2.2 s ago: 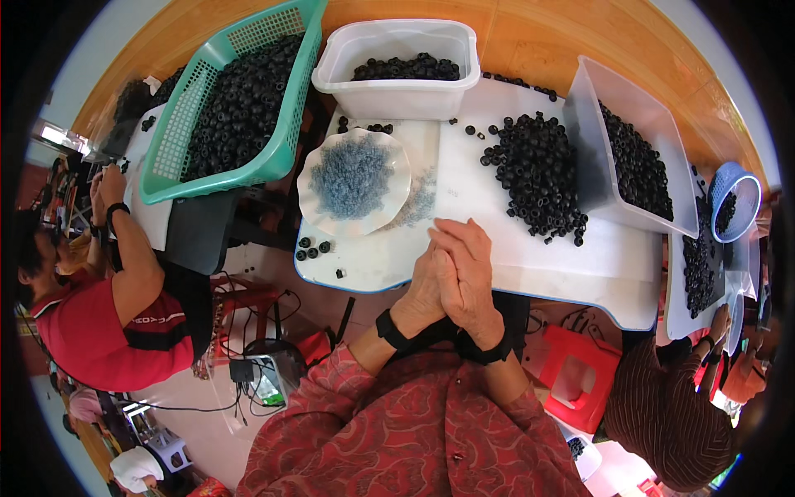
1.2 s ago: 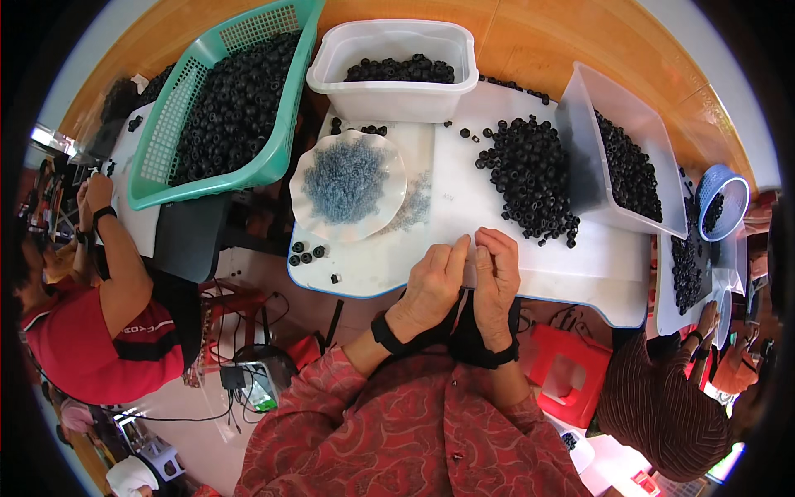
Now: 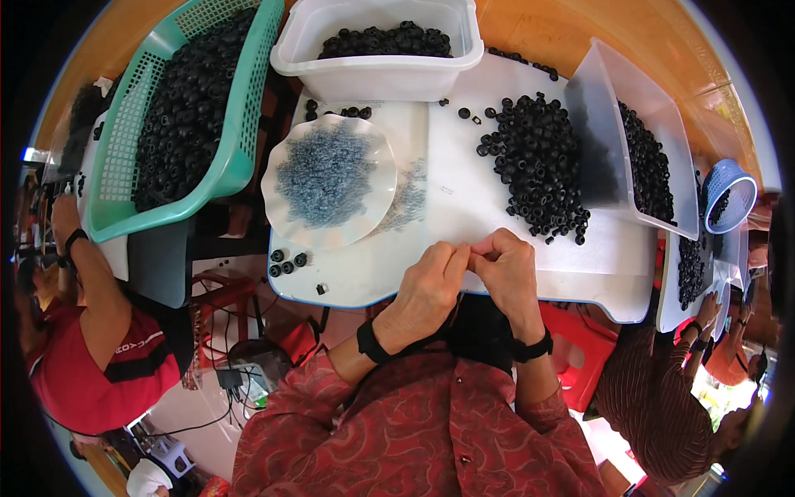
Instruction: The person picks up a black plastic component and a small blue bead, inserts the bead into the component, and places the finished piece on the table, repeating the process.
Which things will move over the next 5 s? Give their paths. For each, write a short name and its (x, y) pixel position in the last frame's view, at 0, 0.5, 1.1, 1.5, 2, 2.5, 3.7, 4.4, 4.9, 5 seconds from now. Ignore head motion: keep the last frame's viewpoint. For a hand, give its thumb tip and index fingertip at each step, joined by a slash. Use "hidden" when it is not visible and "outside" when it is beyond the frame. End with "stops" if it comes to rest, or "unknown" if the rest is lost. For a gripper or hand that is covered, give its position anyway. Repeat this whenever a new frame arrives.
black plastic component: hidden (462, 253) (450, 254) (457, 260) (462, 269) (435, 147) hidden hidden hidden hidden
left hand: (454, 266)/(466, 246) (456, 261)/(462, 244) (445, 257)/(453, 241) (446, 259)/(457, 247) (450, 268)/(461, 257) (426, 138)/(434, 139) (438, 189)/(433, 180) (464, 251)/(468, 244) (456, 252)/(465, 248) (455, 251)/(464, 247)
right hand: (467, 254)/(474, 254) (469, 251)/(473, 251) (473, 244)/(471, 239) (469, 269)/(468, 259) (473, 276)/(472, 275) (483, 248)/(485, 247) (479, 250)/(482, 248) (524, 209)/(528, 192) (530, 190)/(531, 173) (528, 187)/(532, 176)

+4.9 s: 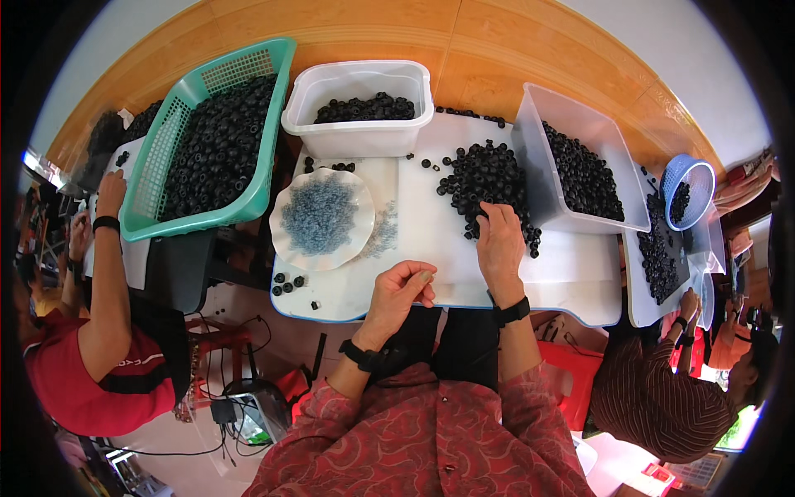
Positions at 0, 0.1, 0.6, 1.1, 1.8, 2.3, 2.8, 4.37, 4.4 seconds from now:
black plastic component: hidden hidden (463, 244) (443, 274) (439, 273) (445, 276) (445, 281) (440, 291) (441, 292)
left hand: (426, 273)/(434, 270) (426, 272)/(434, 270) (423, 269)/(429, 264) (426, 269)/(433, 268) (424, 271)/(434, 271) (419, 270)/(429, 269) (427, 276)/(435, 275) (434, 291)/(434, 283) (434, 291)/(435, 283)
right hand: (485, 219)/(484, 205) (484, 217)/(485, 208) (463, 251)/(470, 240) (445, 281)/(452, 268) (440, 282)/(447, 262) (444, 283)/(458, 257) (442, 288)/(457, 265) (437, 300)/(448, 279) (437, 300)/(449, 280)

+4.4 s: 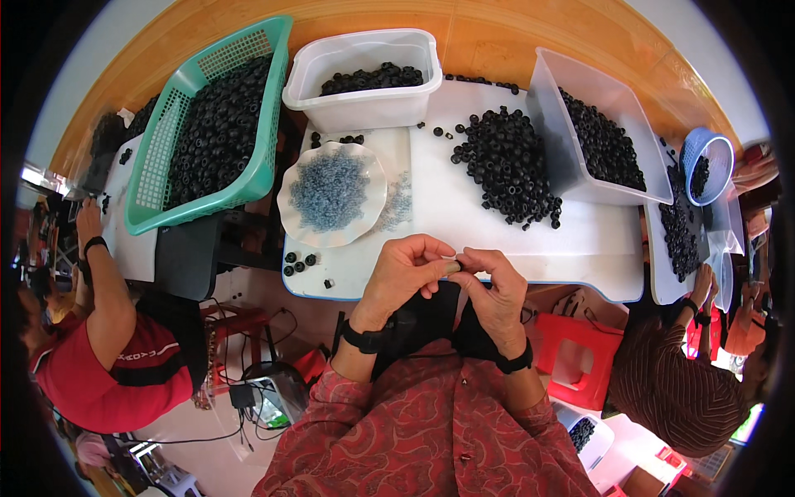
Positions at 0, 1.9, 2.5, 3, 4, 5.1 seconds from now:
small black plastic insert: hidden (526, 225) (526, 225) (526, 225) (485, 223) (476, 254)
left hand: (451, 264)/(452, 256) (450, 255)/(464, 247) (440, 254)/(458, 243) stops
right hand: (455, 273)/(467, 252) (473, 272)/(483, 249) outside (512, 247)/(513, 235) (491, 229)/(486, 217) (477, 259)/(476, 244)

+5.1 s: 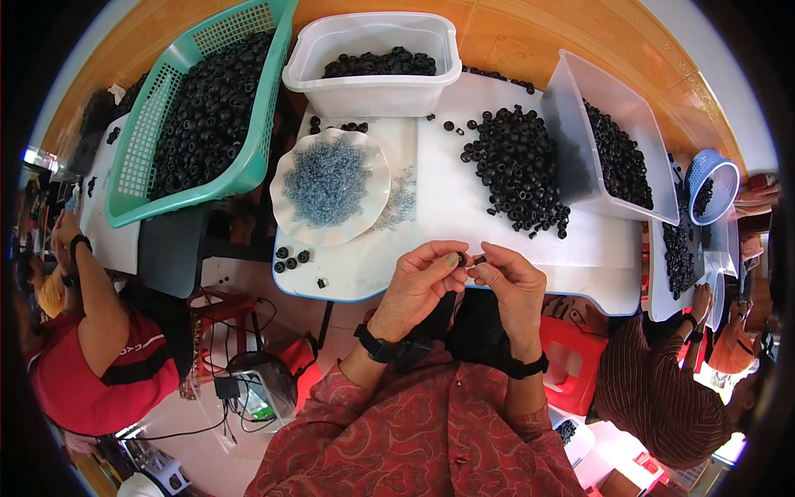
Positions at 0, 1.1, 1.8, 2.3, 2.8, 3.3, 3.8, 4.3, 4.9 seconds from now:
right hand: (481, 267)/(481, 251) (472, 275)/(480, 264) (468, 279)/(477, 268) (467, 276)/(471, 260) (469, 277)/(474, 264) (468, 276)/(469, 261) (471, 273)/(470, 262) (453, 273)/(455, 264) (454, 267)/(457, 258)

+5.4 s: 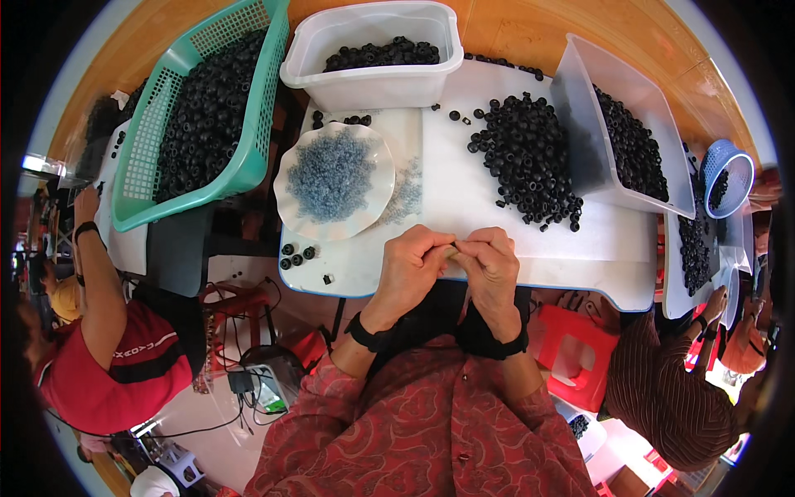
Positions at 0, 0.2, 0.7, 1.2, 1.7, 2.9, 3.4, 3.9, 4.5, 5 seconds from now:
right hand: (455, 253)/(459, 246) (455, 251)/(460, 244) (455, 252)/(461, 246) (459, 253)/(464, 249) (470, 256)/(471, 247) stops

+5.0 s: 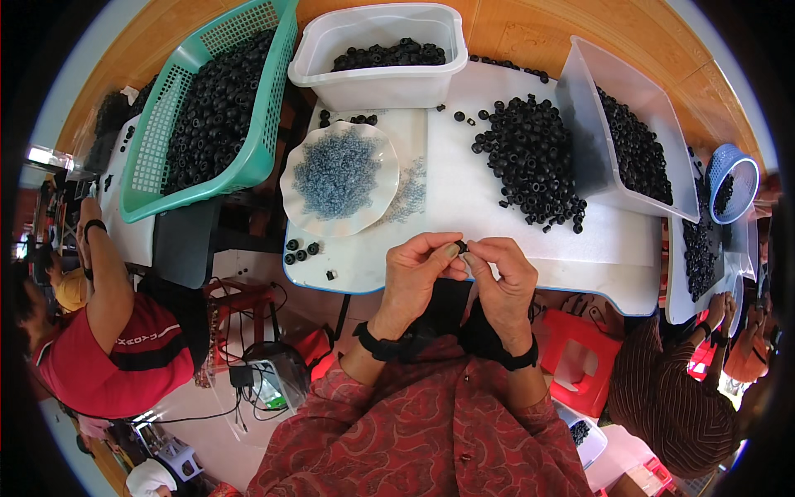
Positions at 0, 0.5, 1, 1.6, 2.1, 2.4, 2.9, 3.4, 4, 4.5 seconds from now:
left hand: (451, 246)/(458, 235) (446, 244)/(455, 236) (446, 236)/(454, 229) (448, 231)/(456, 227) (452, 239)/(459, 228) (459, 244)/(462, 231) (437, 257)/(439, 242) (455, 251)/(457, 236) (442, 241)/(448, 230) (452, 258)/(459, 237)
right hand: (471, 254)/(473, 244) (463, 250)/(465, 241) (458, 242)/(461, 236) (463, 239)/(464, 237) (473, 241)/(469, 232) (445, 235)/(442, 209) (430, 242)/(417, 226) (443, 239)/(429, 223) (466, 247)/(467, 234) (464, 257)/(467, 247)

